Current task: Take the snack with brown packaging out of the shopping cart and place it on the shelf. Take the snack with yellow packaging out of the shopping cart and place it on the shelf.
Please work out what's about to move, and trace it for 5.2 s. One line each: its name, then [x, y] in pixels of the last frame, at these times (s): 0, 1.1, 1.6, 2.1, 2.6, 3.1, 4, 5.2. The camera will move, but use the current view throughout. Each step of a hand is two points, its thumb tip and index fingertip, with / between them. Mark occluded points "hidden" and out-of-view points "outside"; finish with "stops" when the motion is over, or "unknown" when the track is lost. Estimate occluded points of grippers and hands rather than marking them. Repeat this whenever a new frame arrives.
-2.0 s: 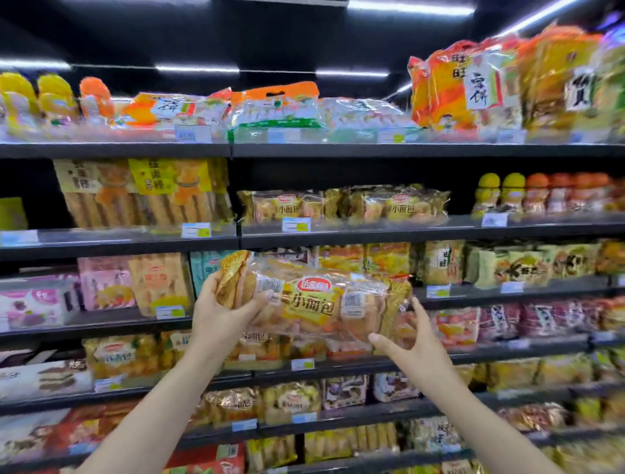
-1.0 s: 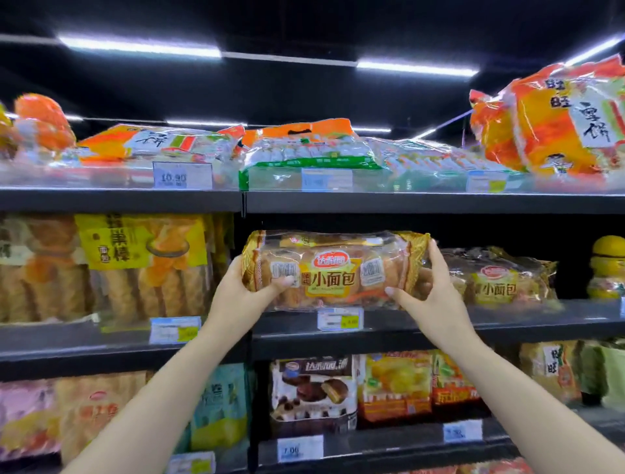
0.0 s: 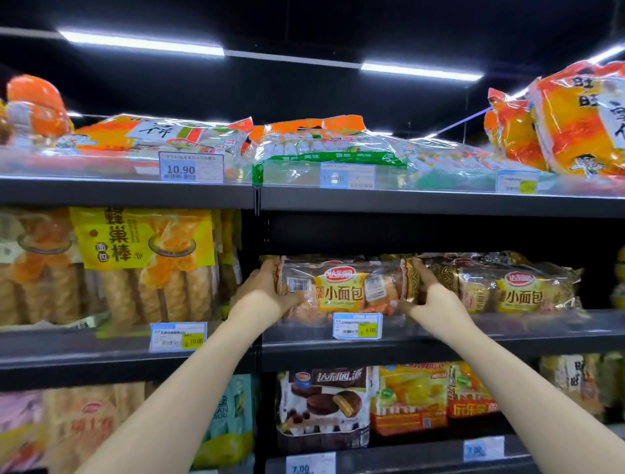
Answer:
left hand: [311, 293]/[278, 261] outside unknown
right hand: [392, 301]/[417, 255] outside unknown

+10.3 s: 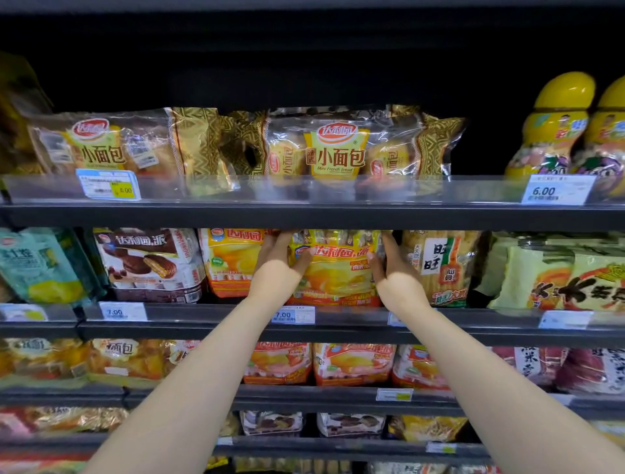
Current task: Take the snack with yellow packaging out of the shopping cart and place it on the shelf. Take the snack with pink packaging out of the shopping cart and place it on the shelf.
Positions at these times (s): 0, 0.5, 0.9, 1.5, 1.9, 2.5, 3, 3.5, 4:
left hand: [310, 247]/[295, 227] [312, 288]/[300, 236] [311, 289]/[301, 235] [201, 374]/[198, 334] outside unknown
right hand: [371, 253]/[379, 230] [358, 290]/[375, 242] [354, 283]/[373, 239] [273, 354]/[267, 306] outside unknown

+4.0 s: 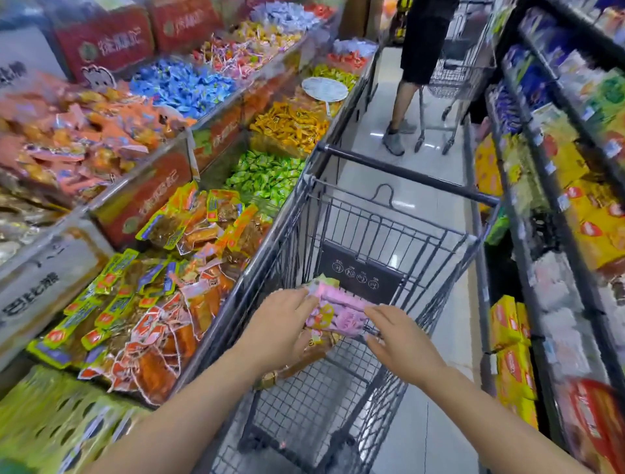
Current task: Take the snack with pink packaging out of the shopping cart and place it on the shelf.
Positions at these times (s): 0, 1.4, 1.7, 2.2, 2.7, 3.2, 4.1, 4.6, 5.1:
pink Swiss roll pack: [338, 311] [343, 307] [321, 314] [289, 348] hidden hidden hidden hidden hidden
left hand: [307, 337]/[314, 303] [326, 306]/[320, 294] [302, 317]/[294, 306] [237, 358]/[225, 340] unknown
right hand: [365, 330]/[363, 301] [366, 313]/[360, 302] [358, 330]/[358, 310] [310, 395]/[329, 347] unknown

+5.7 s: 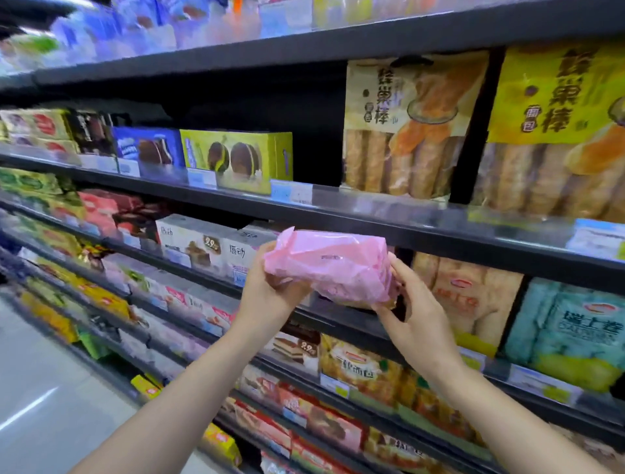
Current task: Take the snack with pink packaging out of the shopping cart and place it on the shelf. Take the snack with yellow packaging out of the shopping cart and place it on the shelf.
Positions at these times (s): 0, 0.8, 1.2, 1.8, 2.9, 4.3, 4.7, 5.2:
pink Swiss roll pack: [330, 266] [354, 272] [363, 275] [363, 277] [358, 263] stops
left hand: [313, 284]/[295, 245] [323, 270]/[314, 250] [327, 257]/[326, 258] [335, 279]/[319, 251] [241, 367]/[227, 321] unknown
right hand: [373, 302]/[385, 254] [360, 292]/[379, 270] [371, 282]/[382, 270] [363, 287]/[386, 264] [310, 359]/[298, 316] outside outside outside

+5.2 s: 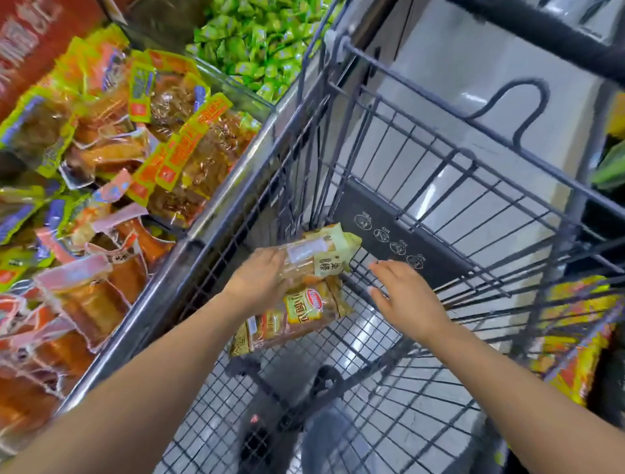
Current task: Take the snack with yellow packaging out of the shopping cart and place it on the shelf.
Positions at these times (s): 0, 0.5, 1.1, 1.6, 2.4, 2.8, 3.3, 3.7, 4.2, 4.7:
pale yellow honeycomb breadstick bag: [311, 255] [310, 260] [304, 292] hidden hidden hidden hidden hidden hidden hidden
left hand: [290, 276]/[283, 247] [301, 269]/[291, 241] [260, 305]/[253, 277] unknown
right hand: [371, 288]/[370, 265] [373, 287]/[374, 266] [362, 356]/[383, 315] unknown

